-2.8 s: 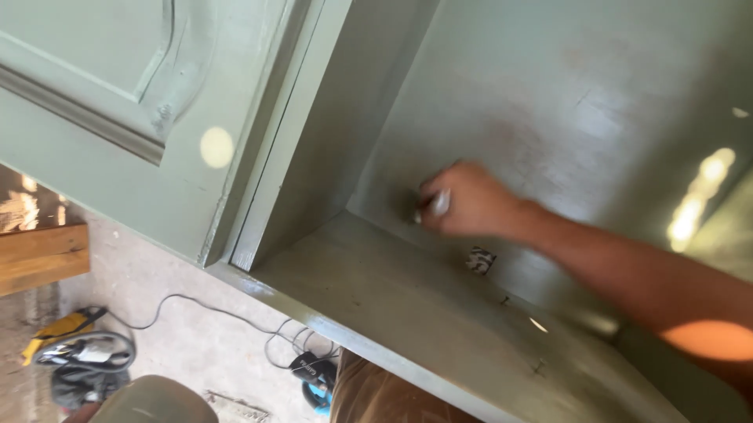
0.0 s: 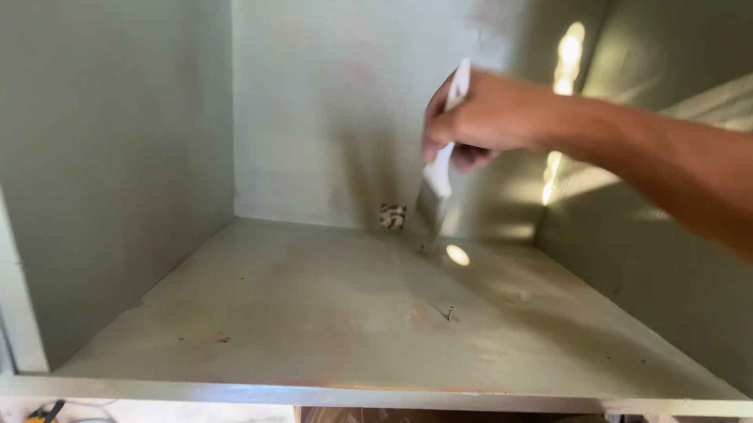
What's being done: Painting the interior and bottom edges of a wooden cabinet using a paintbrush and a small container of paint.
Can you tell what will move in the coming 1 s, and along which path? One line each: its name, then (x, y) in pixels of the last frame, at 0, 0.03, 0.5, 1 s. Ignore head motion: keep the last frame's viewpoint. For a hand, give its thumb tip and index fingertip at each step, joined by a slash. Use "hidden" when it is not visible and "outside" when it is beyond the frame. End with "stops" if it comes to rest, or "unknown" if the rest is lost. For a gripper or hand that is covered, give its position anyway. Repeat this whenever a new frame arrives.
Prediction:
white-handled paintbrush: (442, 162) (445, 153) (458, 259) outside

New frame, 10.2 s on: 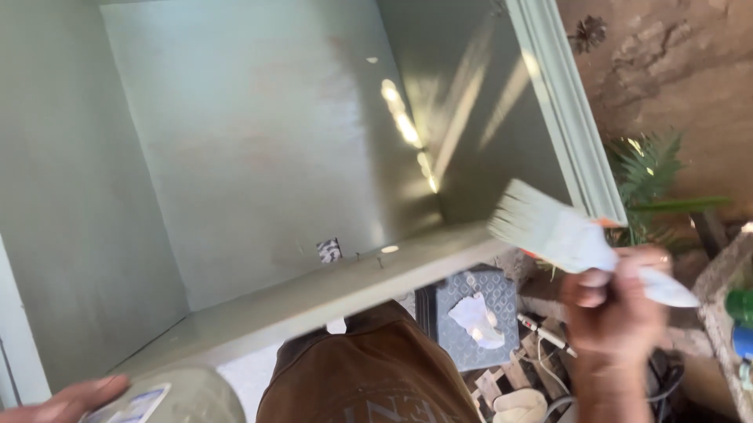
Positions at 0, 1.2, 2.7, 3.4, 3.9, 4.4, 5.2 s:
white-handled paintbrush: (585, 249) (512, 316) outside (388, 369) outside outside outside
cut plastic paint container: (171, 399) outside outside outside outside outside outside
left hand: (90, 391)/(130, 377) outside outside outside outside outside outside
right hand: (620, 256)/(627, 269) (522, 347)/(517, 336) outside (397, 391)/(398, 375) outside outside outside

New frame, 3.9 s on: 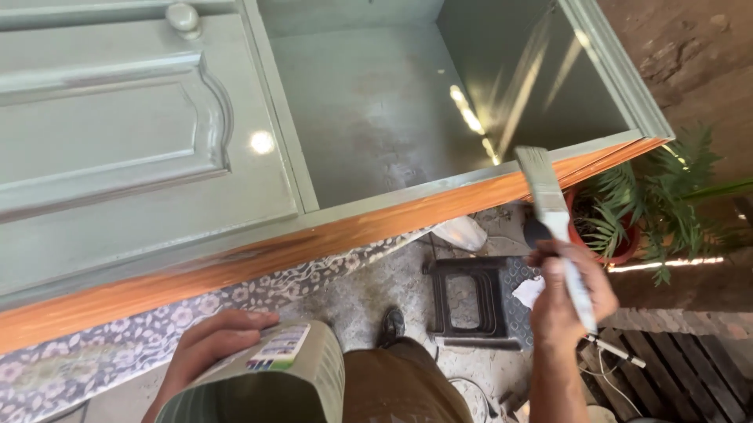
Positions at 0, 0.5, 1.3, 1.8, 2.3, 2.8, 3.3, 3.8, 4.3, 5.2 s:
white-handled paintbrush: (557, 229) (564, 251) (429, 261) (474, 261) (491, 330) (509, 403) (527, 415) (506, 396) (609, 276) (644, 203)
cut plastic paint container: (259, 378) (253, 394) (258, 407) (328, 395) (433, 340) (474, 377) (454, 342) (449, 327) (487, 297) (508, 294)
left hand: (256, 391)/(254, 337) (250, 414)/(248, 354) (264, 410)/(256, 353) outside/(299, 344) (429, 379)/(409, 314) (467, 410)/(452, 343) (444, 375)/(437, 312) (455, 358)/(452, 302) (492, 325)/(477, 270) (523, 317)/(494, 271)
right hand: (556, 264)/(560, 245) (572, 259)/(571, 257) (444, 271)/(441, 269) (473, 278)/(478, 269) unknown

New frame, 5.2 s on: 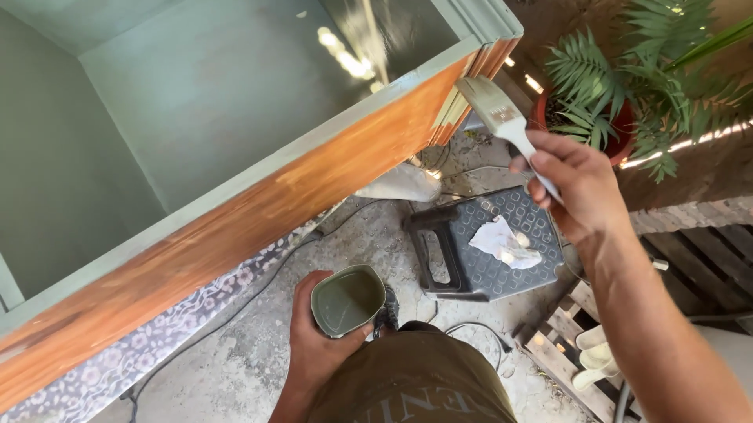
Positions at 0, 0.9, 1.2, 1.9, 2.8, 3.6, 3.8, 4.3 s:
white-handled paintbrush: (513, 133) (482, 153) (496, 167) (490, 147) (539, 188) (522, 158) (518, 170) (503, 140)
cut plastic paint container: (348, 301) (342, 311) (343, 312) (345, 322) (349, 333) (333, 306) (350, 295) (434, 271)
left hand: (368, 324)/(331, 276) (365, 333)/(325, 283) (367, 334)/(327, 283) (370, 346)/(328, 291) (383, 355)/(337, 294) (363, 331)/(326, 268) (381, 321)/(342, 256) (470, 292)/(421, 236)
right hand: (533, 158)/(522, 140) (488, 170)/(485, 154) (512, 194)/(509, 173) (489, 182)/(496, 159) (528, 198)/(536, 191) (536, 155)/(531, 162) (536, 159)/(530, 174) (517, 122)/(513, 140)

